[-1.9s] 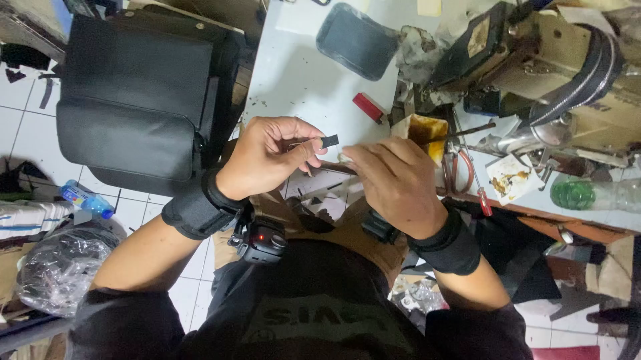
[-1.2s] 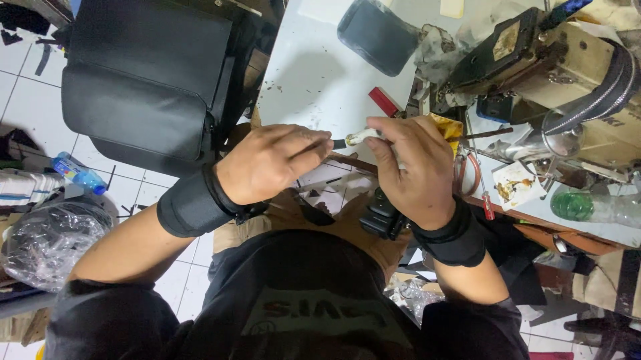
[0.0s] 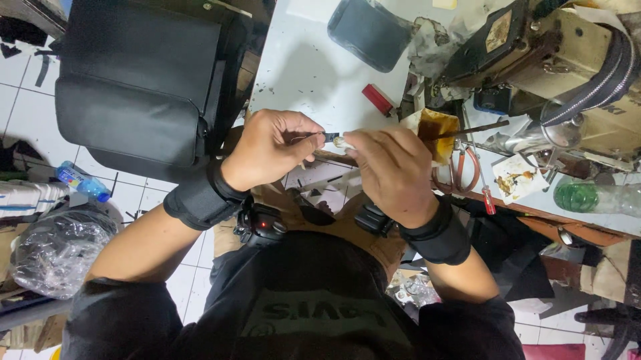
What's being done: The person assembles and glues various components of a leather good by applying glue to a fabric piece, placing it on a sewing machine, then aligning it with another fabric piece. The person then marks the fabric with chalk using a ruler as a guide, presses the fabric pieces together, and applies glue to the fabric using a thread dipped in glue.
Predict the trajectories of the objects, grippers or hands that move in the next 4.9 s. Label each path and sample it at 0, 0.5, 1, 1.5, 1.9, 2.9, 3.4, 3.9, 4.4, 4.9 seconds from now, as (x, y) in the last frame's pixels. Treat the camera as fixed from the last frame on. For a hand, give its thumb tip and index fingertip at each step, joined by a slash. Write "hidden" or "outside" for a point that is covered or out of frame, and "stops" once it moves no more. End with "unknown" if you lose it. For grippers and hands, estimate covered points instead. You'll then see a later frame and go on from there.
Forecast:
small black strap tab with metal clasp: (329, 138) (325, 128) (299, 37) (290, 28) (299, 26) outside outside stops
small white lighter: (343, 143) (339, 153) (377, 154) (378, 156) (374, 156) (375, 166) (387, 169) (492, 165) hidden hidden
left hand: (322, 140)/(324, 137) (318, 130)/(322, 126) (295, 36)/(296, 39) (275, 17)/(275, 15) (286, 27)/(284, 25) outside/(275, 5) outside/(273, 17) (261, 42)/(266, 53) (272, 54)/(271, 63) (268, 62)/(269, 70)
right hand: (353, 146)/(350, 132) (344, 156)/(339, 144) (382, 158)/(382, 144) (385, 160)/(386, 147) (380, 161)/(381, 147) (383, 171)/(383, 158) (391, 180)/(391, 162) (493, 175)/(501, 178) (484, 166)/(495, 152) (470, 163)/(484, 150)

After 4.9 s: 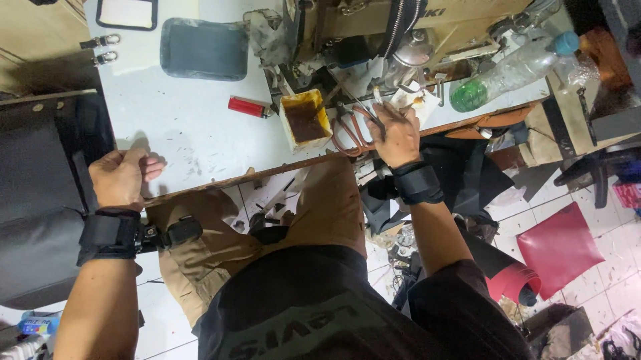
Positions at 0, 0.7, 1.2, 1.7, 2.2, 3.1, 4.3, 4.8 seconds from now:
left hand: (140, 148)/(147, 154) (135, 129)/(147, 141) outside outside unknown
right hand: (369, 123)/(375, 105) (351, 142)/(348, 140) (256, 155)/(248, 138) (253, 169)/(247, 159) (250, 184)/(245, 164) (246, 185)/(242, 167) (247, 184)/(248, 170) (257, 192)/(256, 178)

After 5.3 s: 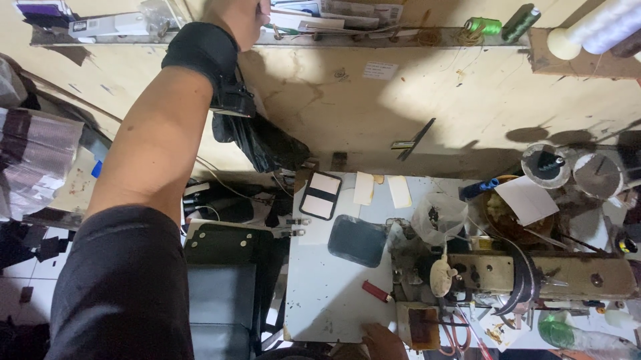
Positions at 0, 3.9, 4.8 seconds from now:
right hand: (365, 340)/(365, 327) (372, 338)/(371, 325) (360, 324)/(362, 314)

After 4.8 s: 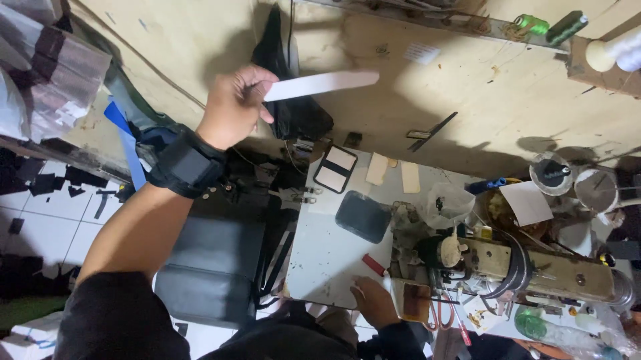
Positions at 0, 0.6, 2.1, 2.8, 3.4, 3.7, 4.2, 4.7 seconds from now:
long white pattern strip: (320, 84) (328, 179) (315, 233) (243, 264) (103, 331) (80, 336) (82, 309) (137, 285)
left hand: (271, 87)/(278, 84) (284, 179)/(290, 178) (290, 258)/(290, 253) (242, 294)/(242, 290) (110, 357)/(114, 352) (89, 358)/(92, 355) (91, 326)/(96, 325) (141, 302)/(143, 304)
right hand: (353, 290)/(356, 281) (348, 227)/(352, 211) (323, 231)/(323, 232) (292, 251)/(294, 252) (205, 269)/(209, 267) (188, 254)/(193, 250) (193, 199)/(195, 195) (234, 190)/(239, 182)

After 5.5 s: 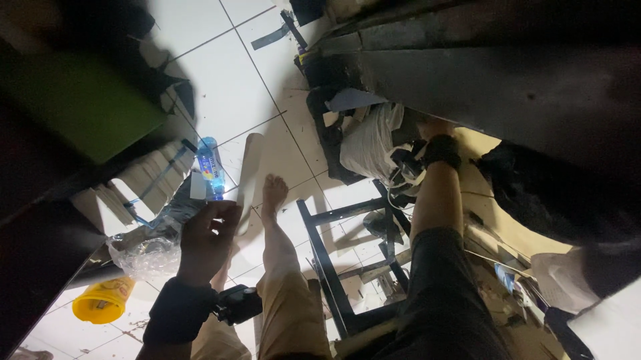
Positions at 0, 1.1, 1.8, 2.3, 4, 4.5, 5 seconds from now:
long white pattern strip: (248, 182) (226, 219) (400, 352) outside hidden hidden hidden
left hand: (237, 214)/(235, 211) (218, 253)/(214, 244) outside outside unknown
right hand: (417, 117)/(430, 98) (495, 150)/(505, 149) outside outside outside outside outside

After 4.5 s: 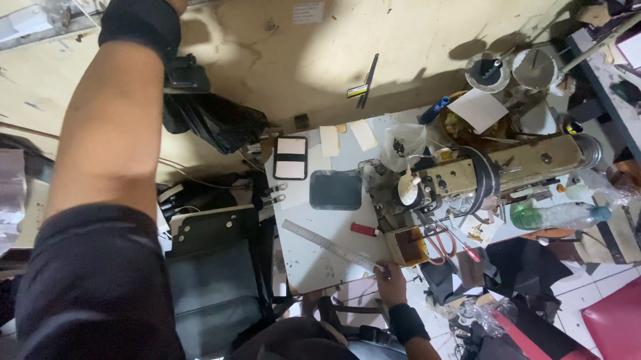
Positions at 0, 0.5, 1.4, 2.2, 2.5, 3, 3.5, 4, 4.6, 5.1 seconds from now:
steel ruler: (333, 247) (328, 241) (317, 244) (317, 244) (317, 244) (317, 244) (317, 244) (317, 244) (315, 237) (245, 275)
right hand: (376, 269)/(379, 264) (370, 269)/(376, 256) (382, 282)/(382, 269) (378, 282)/(372, 260) (372, 268)/(372, 250) (368, 246)/(366, 230) (380, 279)/(379, 262) (368, 263)/(371, 245) (356, 255)/(355, 252) (322, 272)/(316, 269)

